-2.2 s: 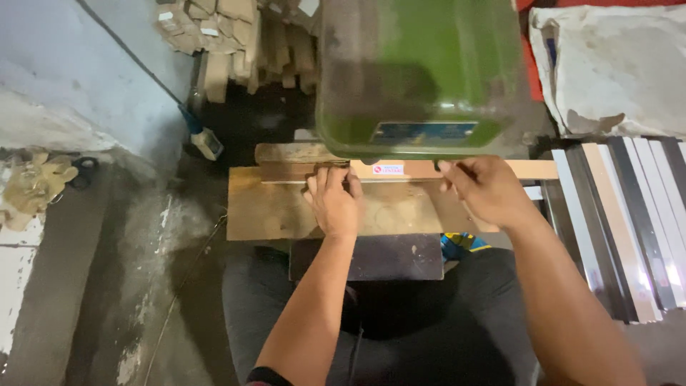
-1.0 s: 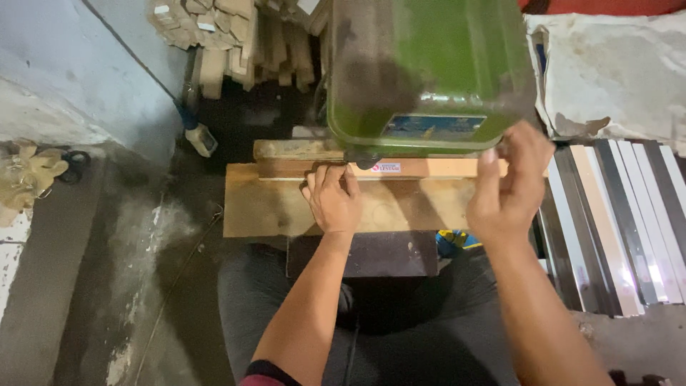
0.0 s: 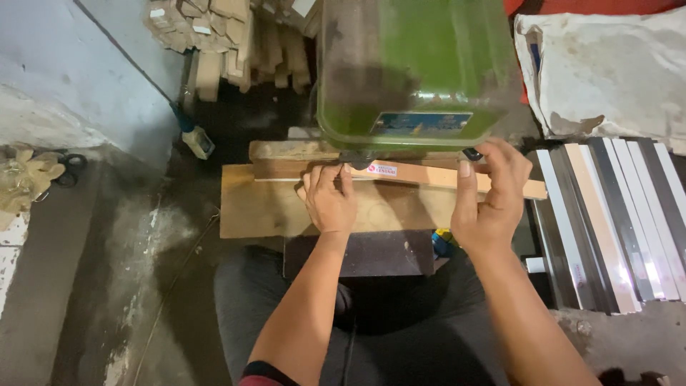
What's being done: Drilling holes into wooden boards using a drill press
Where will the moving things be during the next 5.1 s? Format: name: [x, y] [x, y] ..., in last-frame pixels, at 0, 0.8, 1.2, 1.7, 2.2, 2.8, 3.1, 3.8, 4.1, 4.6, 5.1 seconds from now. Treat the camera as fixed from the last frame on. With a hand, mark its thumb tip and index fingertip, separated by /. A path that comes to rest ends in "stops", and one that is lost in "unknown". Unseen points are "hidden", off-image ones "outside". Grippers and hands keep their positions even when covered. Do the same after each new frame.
tan wooden strip with sticker: [446, 178] [445, 169] [437, 169] [404, 175] [311, 173] [309, 171] [309, 174] [308, 169] [308, 169] stops
drill press feed handle with black knobs: [472, 154] [451, 166] [444, 170] [444, 170] [444, 170] [444, 170] [444, 170] [451, 169] [455, 169] [483, 147] [475, 150]
left hand: [345, 168]/[343, 175] [344, 175]/[343, 180] [345, 172]/[343, 178] [297, 182]/[299, 182] [193, 181]/[195, 184] [199, 169]/[186, 169] [344, 181]/[335, 164] [344, 179]/[346, 167] [343, 179]/[345, 168] [348, 178]/[344, 164] [350, 176]/[344, 161]
right hand: [471, 167]/[475, 143] [497, 52]/[476, 52] [495, 166]/[480, 161] [508, 183]/[507, 179] [414, 179]/[415, 177] [411, 175]/[412, 177] [449, 162]/[443, 167] [433, 115]/[423, 124] [465, 65]/[462, 56] [487, 155]/[479, 145] [485, 160]/[474, 149]

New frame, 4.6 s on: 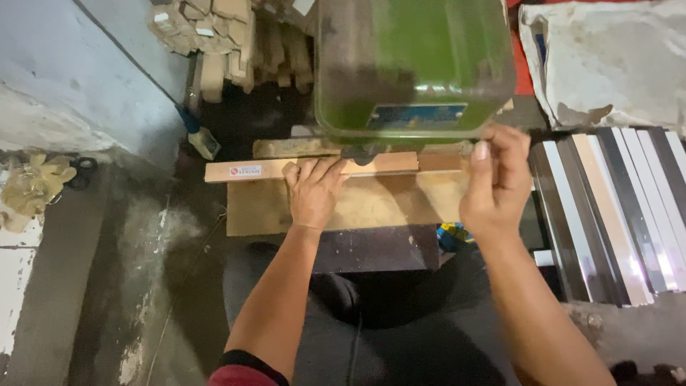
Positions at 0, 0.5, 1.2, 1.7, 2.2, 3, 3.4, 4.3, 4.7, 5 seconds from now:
tan wooden strip with sticker: [311, 167] [314, 164] [312, 164] [311, 166] [310, 166] [266, 170] stops
drill press feed handle with black knobs: [482, 139] [474, 143] [479, 142] [441, 165] [449, 162] [449, 162] [449, 162] [437, 155] [467, 148] [434, 160]
left hand: [350, 175]/[346, 161] [351, 172]/[346, 157] [347, 175]/[344, 163] [337, 177]/[344, 163] [345, 176]/[342, 164] [189, 173]/[154, 172] [216, 160]/[179, 162] [350, 175]/[348, 165] stops
right hand: [485, 147]/[477, 137] [483, 152]/[472, 142] [479, 145]/[474, 134] [486, 61]/[496, 43] [454, 156]/[455, 166] [370, 171]/[372, 170] [377, 173]/[379, 173] [439, 141]/[430, 156] [442, 23]/[443, 14] [490, 72]/[484, 46]

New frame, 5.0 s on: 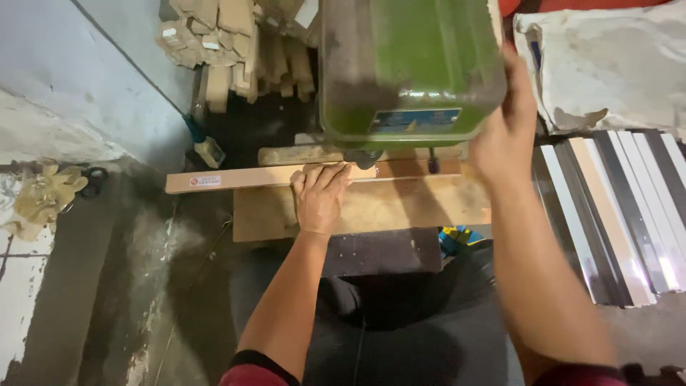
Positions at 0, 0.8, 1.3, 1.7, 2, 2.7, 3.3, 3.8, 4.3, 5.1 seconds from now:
tan wooden strip with sticker: [271, 177] [272, 175] [271, 173] [272, 174] [270, 174] [270, 175] [293, 182] [405, 176] [417, 166] [414, 166]
drill press feed handle with black knobs: [433, 165] [470, 147] [468, 148] [493, 119] [439, 169] stops
left hand: [348, 181]/[351, 167] [352, 178]/[346, 163] [351, 178]/[345, 164] [351, 178]/[345, 168] [349, 179]/[345, 169] [318, 173]/[317, 159] [211, 184]/[184, 189] [337, 188]/[327, 175] [350, 176]/[346, 161] [351, 175]/[349, 163]
right hand: [483, 81]/[478, 57] [478, 162]/[470, 144] [476, 163]/[470, 144] [490, 123]/[492, 103] [479, 69]/[488, 54] [428, 174]/[421, 166] [396, 188]/[395, 185] [518, 165]/[519, 171] [524, 159]/[525, 163] [445, 173]/[443, 170]

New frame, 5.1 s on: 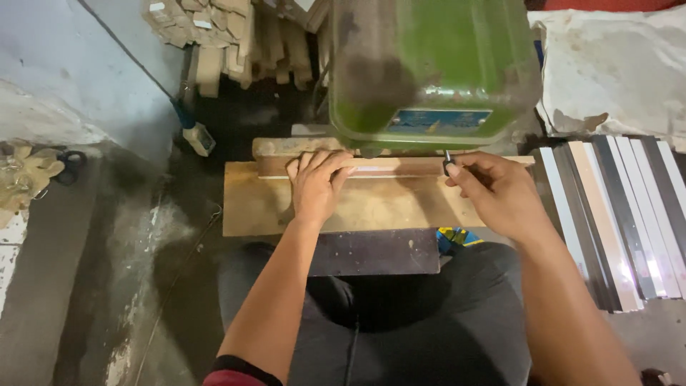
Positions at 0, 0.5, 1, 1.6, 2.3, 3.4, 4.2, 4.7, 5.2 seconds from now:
tan wooden strip with sticker: [420, 164] [421, 164] [417, 164] [306, 167] [295, 163] [294, 164] [297, 165] [374, 252] hidden
drill press feed handle with black knobs: [449, 165] [478, 157] [453, 164] [453, 164] [453, 164] [482, 146] [463, 167] stops
left hand: [353, 171]/[351, 158] [350, 169]/[351, 159] [348, 165]/[351, 162] [216, 166]/[213, 172] [358, 166]/[353, 156] [356, 167]/[351, 160] [350, 168]/[349, 147] [391, 254]/[400, 239] outside
right hand: [454, 174]/[452, 170] [433, 138]/[437, 140] [503, 171]/[498, 144] [396, 175]/[400, 168] [388, 172]/[393, 156] [429, 147]/[434, 154] [491, 194]/[468, 180] [521, 339]/[522, 304] outside

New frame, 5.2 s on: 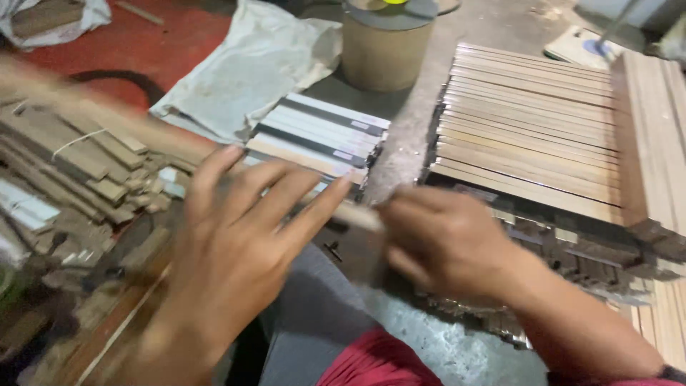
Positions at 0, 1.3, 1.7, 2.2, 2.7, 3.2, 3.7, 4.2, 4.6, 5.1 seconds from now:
tan wooden strip with sticker: [177, 145] [633, 122] [629, 104] hidden hidden hidden hidden hidden hidden hidden
pale wooden strip with sticker: [300, 160] [300, 160] [300, 160] [300, 160] [300, 160] [287, 165] [232, 233] [138, 317] [113, 333] [102, 333]
left hand: [299, 198]/[346, 174] [599, 225]/[597, 198] [570, 168]/[590, 126] [322, 163]/[316, 154] [330, 192]/[322, 187] [311, 188]/[310, 189] [192, 284]/[200, 271] outside outside outside
right hand: [388, 241]/[385, 231] [615, 160]/[620, 152] [604, 123]/[608, 112] [336, 169]/[339, 156] [350, 188]/[348, 170] [311, 204]/[322, 195] [264, 161]/[276, 154] [189, 236]/[197, 220] [189, 240]/[188, 239] [184, 239]/[187, 237]

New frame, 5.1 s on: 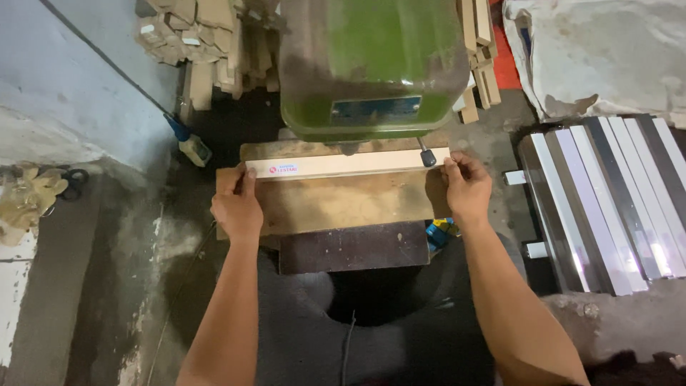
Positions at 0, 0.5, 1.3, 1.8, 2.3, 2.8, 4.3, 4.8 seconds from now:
drill press feed handle with black knobs: [428, 157] [428, 157] [428, 157] [416, 151] [411, 151] [403, 152] [403, 147] hidden
left hand: [258, 171]/[248, 177] [256, 174]/[248, 173] [288, 169]/[277, 154] [336, 174]/[337, 162] stops
right hand: [451, 161]/[451, 160] [449, 159]/[451, 159] [460, 154]/[460, 153] [428, 146]/[422, 171] [423, 84]/[412, 91] [461, 74]/[453, 41] [467, 74]/[467, 64] [436, 138]/[440, 130]

